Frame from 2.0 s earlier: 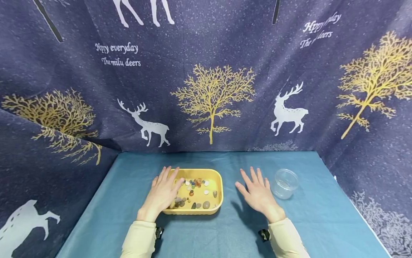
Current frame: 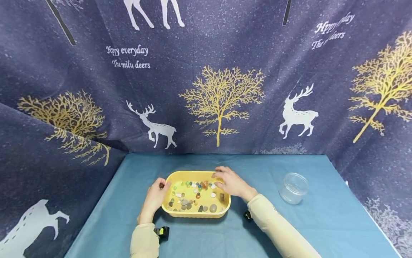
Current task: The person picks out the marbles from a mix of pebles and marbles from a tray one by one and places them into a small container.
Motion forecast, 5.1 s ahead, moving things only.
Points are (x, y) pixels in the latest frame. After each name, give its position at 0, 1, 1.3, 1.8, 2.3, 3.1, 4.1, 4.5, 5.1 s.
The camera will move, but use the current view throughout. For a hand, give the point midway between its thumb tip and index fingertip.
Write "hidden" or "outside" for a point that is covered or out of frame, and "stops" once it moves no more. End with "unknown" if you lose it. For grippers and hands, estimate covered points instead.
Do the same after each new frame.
amber glass marble: (207, 183) (207, 183) (207, 183) (208, 183) (217, 175) (249, 167) (291, 169) (301, 174) (294, 183)
right hand: (213, 182) (208, 187) (208, 188) (207, 186) (215, 179) (249, 170) (293, 168) (301, 175) (294, 184)

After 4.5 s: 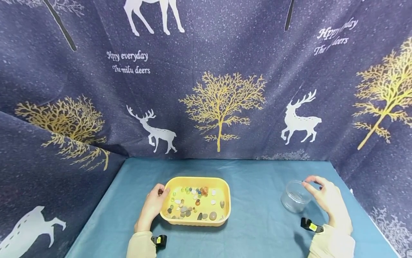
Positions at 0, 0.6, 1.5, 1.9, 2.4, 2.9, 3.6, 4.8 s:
amber glass marble: (304, 182) (296, 191) (294, 194) hidden hidden hidden hidden hidden
right hand: (304, 183) (297, 192) (295, 192) (300, 183) (270, 175) (236, 181) (211, 187) (208, 198)

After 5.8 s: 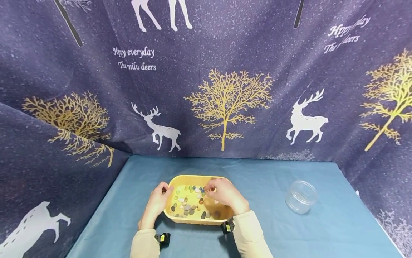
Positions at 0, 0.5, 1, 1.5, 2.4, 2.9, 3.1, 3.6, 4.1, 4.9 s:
amber glass marble: (207, 191) (222, 188) (244, 187) (275, 179) (300, 185) (300, 187) (301, 187) (300, 191) (299, 192) hidden
right hand: (207, 193) (221, 191) (244, 190) (275, 182) (301, 187) (301, 190) (302, 190) (301, 193) (301, 194) (301, 188)

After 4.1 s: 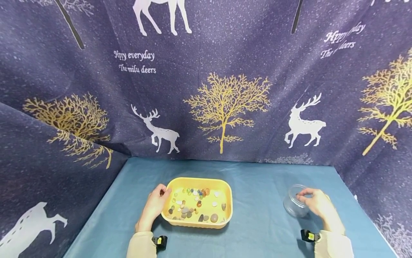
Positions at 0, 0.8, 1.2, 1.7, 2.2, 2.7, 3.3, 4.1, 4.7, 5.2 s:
amber glass marble: (204, 193) (204, 193) (204, 193) (204, 193) (204, 193) (204, 193) (204, 193) (208, 189) (212, 186) (225, 187)
right hand: (299, 197) (299, 191) (302, 184) (286, 183) (260, 187) (231, 188) (207, 194) (204, 198) (212, 192) (223, 190)

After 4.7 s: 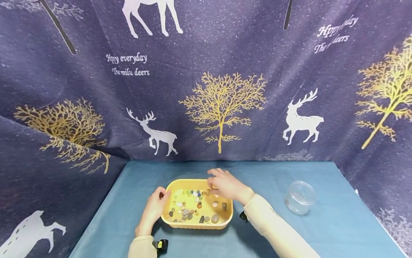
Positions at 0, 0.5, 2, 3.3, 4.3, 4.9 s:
amber glass marble: (210, 186) (224, 187) (289, 179) (296, 193) (295, 210) (295, 210)
right hand: (211, 192) (222, 191) (289, 182) (296, 194) (308, 186) (283, 180)

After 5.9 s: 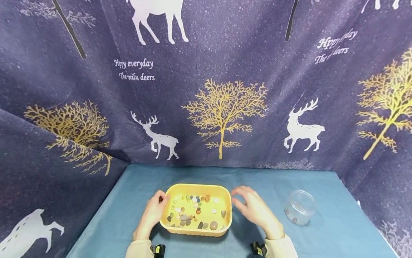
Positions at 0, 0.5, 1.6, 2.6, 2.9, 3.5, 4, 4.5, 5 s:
amber glass marble: (203, 199) (203, 199) hidden hidden hidden (201, 196) (210, 187) (221, 187) (244, 183)
right hand: (230, 199) (216, 203) (202, 197) (203, 200) (200, 198) (204, 197) (209, 192) (219, 191) (242, 186)

